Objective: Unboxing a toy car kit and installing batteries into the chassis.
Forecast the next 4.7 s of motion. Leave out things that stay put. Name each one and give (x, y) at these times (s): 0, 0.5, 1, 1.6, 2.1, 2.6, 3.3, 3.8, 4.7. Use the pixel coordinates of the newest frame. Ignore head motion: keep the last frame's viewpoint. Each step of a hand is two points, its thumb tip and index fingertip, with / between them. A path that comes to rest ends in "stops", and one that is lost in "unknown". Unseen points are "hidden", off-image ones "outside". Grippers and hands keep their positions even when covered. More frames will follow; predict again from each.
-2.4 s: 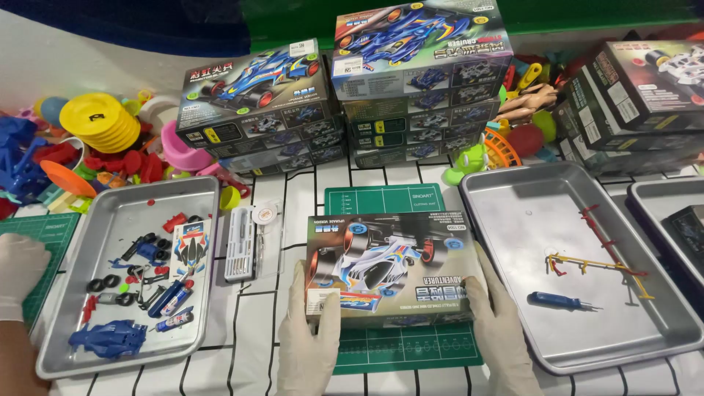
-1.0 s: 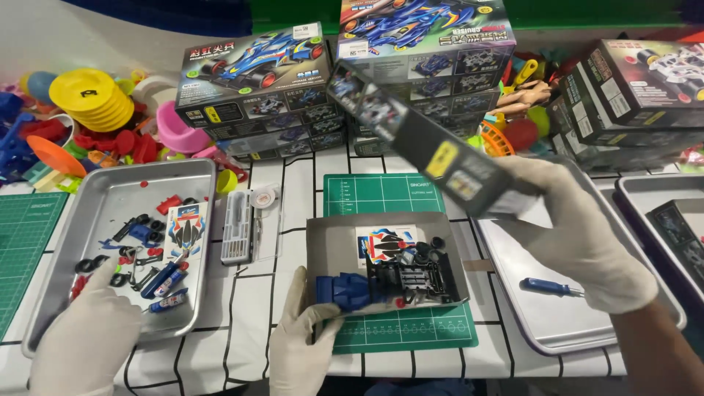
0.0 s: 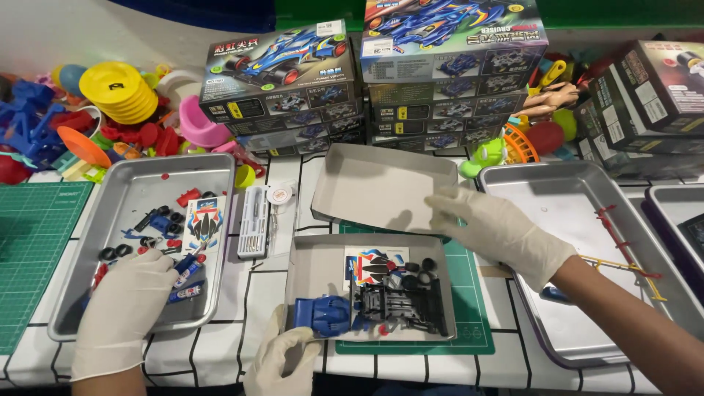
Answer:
printed toy car box lid: (385, 189) (386, 199) (391, 233) (397, 285) (403, 283) (407, 281) (411, 224) (404, 223) (374, 325)
gray cardboard box base: (368, 286) (360, 293) (386, 220) (395, 231) (402, 232) (406, 233) (406, 187) (403, 185) (414, 260)
black toy car chassis: (398, 305) (389, 313) (416, 235) (414, 230) (425, 229) (433, 229) (428, 183) (426, 182) (450, 229)
blue toy car body shell: (324, 315) (314, 321) (338, 251) (364, 252) (378, 253) (380, 255) (382, 207) (381, 207) (414, 281)
left hand: (298, 346)/(309, 340) (275, 339)/(278, 339) (324, 288)/(318, 281) (350, 286)/(322, 242) (346, 289)/(328, 245) (346, 284)/(331, 240) (359, 239)/(342, 216) (345, 192)/(336, 187) (378, 245)/(370, 241)
right hand: (463, 208)/(446, 194) (456, 242)/(448, 243) (457, 281)/(453, 268) (483, 279)/(467, 277) (480, 286)/(473, 285) (479, 291)/(466, 265) (454, 233)/(453, 205) (451, 195)/(465, 179) (486, 202)/(472, 191)

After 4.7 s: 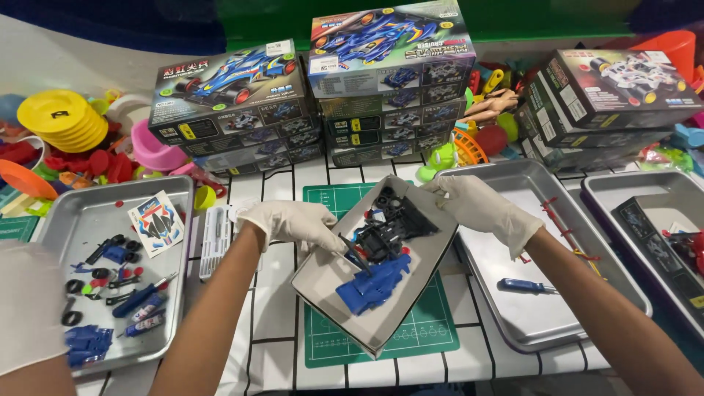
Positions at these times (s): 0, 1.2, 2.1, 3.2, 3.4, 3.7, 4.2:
printed toy car box lid: (341, 332) (492, 128) (583, 148) (562, 216) (545, 220) (572, 193) (417, 101)
gray cardboard box base: (376, 264) (527, 164) hidden hidden hidden hidden (420, 190)
black toy car chassis: (394, 229) (587, 156) (585, 214) (555, 255) stops
blue toy car body shell: (374, 284) (513, 212) hidden hidden hidden (498, 216) (498, 216)
left hand: (339, 253)/(332, 250) (482, 170)/(475, 162) (512, 162)/(515, 156) (509, 190)/(517, 184) (498, 198)/(505, 188) (497, 180)/(505, 166) (363, 194)/(378, 178)
right hand: (438, 202)/(426, 194) (561, 181)/(578, 171) (555, 196)/(582, 181) (541, 245)/(545, 233) (542, 250)/(548, 234) (538, 249)/(546, 227) (562, 244)/(555, 221)

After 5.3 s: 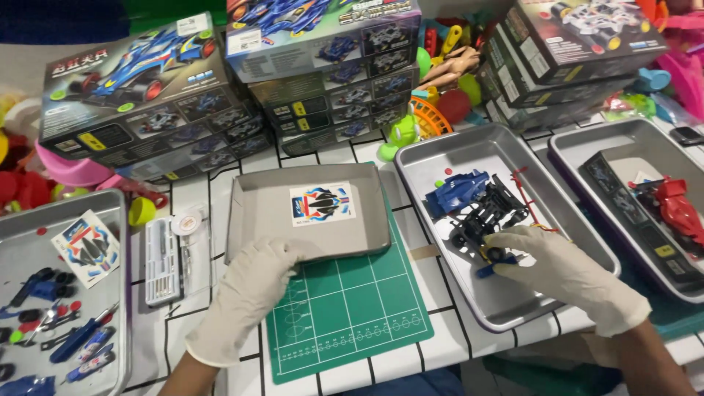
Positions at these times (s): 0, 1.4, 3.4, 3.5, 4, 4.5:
printed toy car box lid: (336, 256) (312, 224) stops
gray cardboard box base: (309, 211) (300, 184) stops
black toy car chassis: (487, 218) (393, 309) (277, 305) (282, 307) (291, 312) (288, 309)
left hand: (288, 265)/(305, 261) (363, 337)/(372, 298) (277, 315)/(277, 282) (281, 317)/(282, 283) (278, 318)/(276, 296) (284, 315)/(296, 318)
right hand: (496, 271)/(485, 239) (423, 364)/(421, 349) (488, 224)/(478, 229) (483, 216)/(476, 219) (445, 220)/(447, 225) (394, 272)/(384, 272)

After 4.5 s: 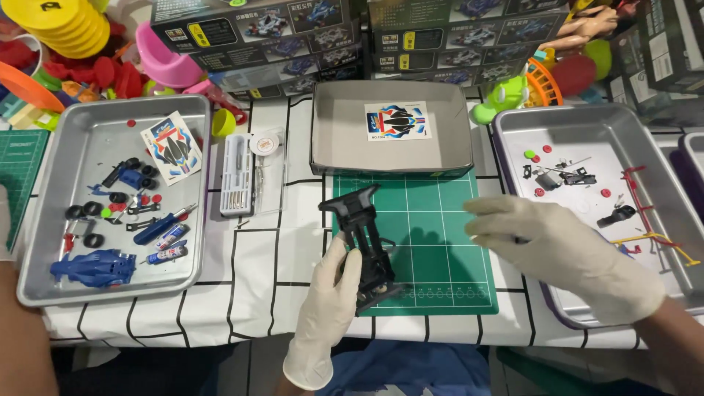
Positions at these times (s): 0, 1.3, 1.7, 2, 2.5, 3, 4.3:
black toy car chassis: (364, 249) (369, 252) (379, 264) (389, 253) (385, 254) (387, 253) (389, 250)
small metal battery contact: hidden hidden (484, 228) (483, 219) (415, 217) (388, 228) (391, 224)
left hand: (356, 253)/(366, 260) (354, 283)/(361, 265) (377, 328)/(397, 300) (383, 276)/(354, 246) (376, 240)/(360, 215) (373, 239)/(370, 235) (377, 237)/(368, 233)
right hand: (481, 239)/(469, 237) (450, 236)/(450, 235) (463, 221)/(446, 217) (451, 218)/(442, 209) (423, 217)/(417, 215) (398, 228)/(387, 221) (406, 220)/(404, 207)

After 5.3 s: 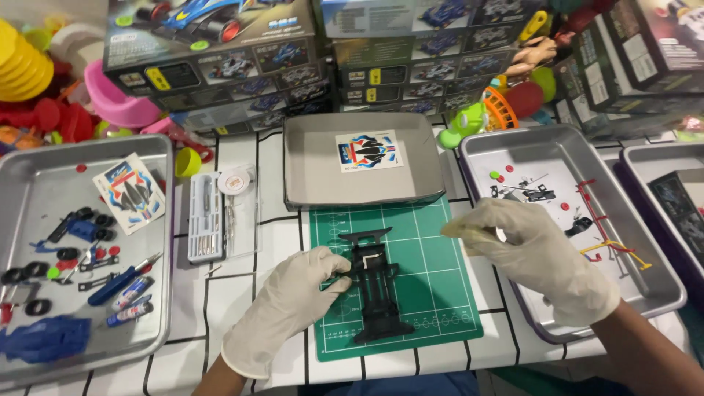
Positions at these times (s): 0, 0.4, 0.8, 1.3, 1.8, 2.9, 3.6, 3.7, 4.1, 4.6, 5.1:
black toy car chassis: (374, 286) (380, 285) (381, 285) (389, 285) (388, 284) (391, 287) (410, 318) stops
blue toy car body shell: (556, 257) (556, 257) (577, 248) (612, 212) (570, 233) (631, 251) stops
small metal battery contact: hidden hidden hidden hidden hidden hidden (547, 168) (529, 176) (441, 242) (433, 238) (427, 258)
left hand: (348, 282)/(348, 270) (339, 282)/(345, 263) (333, 281)/(338, 265) (339, 278)/(341, 260) (338, 277)/(340, 261) (338, 277)/(342, 261) (359, 268)/(360, 253) (388, 267)/(385, 248) (460, 270)/(448, 248) (440, 253)/(437, 245) (431, 262)/(426, 268)
right hand: (461, 237)/(446, 232) (581, 228)/(570, 202) (575, 253)/(555, 234) (602, 221)/(600, 208) (551, 212)/(561, 222) (547, 178)/(517, 184) (553, 161)/(546, 161) (538, 173)/(525, 171) (450, 234)/(444, 238) (433, 232)/(425, 223) (453, 252)/(444, 238)

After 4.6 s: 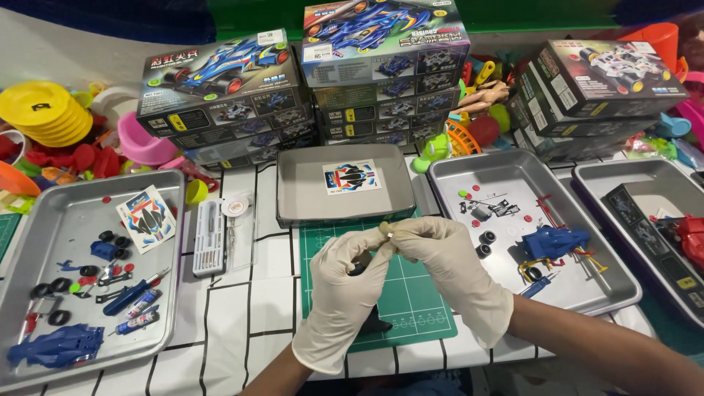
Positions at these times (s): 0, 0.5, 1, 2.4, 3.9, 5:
small metal battery contact: (391, 235) (387, 253) (372, 269) (390, 264) (383, 260) (377, 260)
left hand: (392, 244)/(388, 236) (390, 257)/(387, 261) (377, 274)/(380, 272) (389, 269)/(381, 271) (381, 263)/(376, 264) (381, 273)/(369, 254)
right hand: (393, 233)/(388, 228) (404, 243)/(396, 232) (378, 267)/(378, 267) (387, 266)/(397, 255) (384, 259)/(380, 243) (384, 261)/(389, 243)

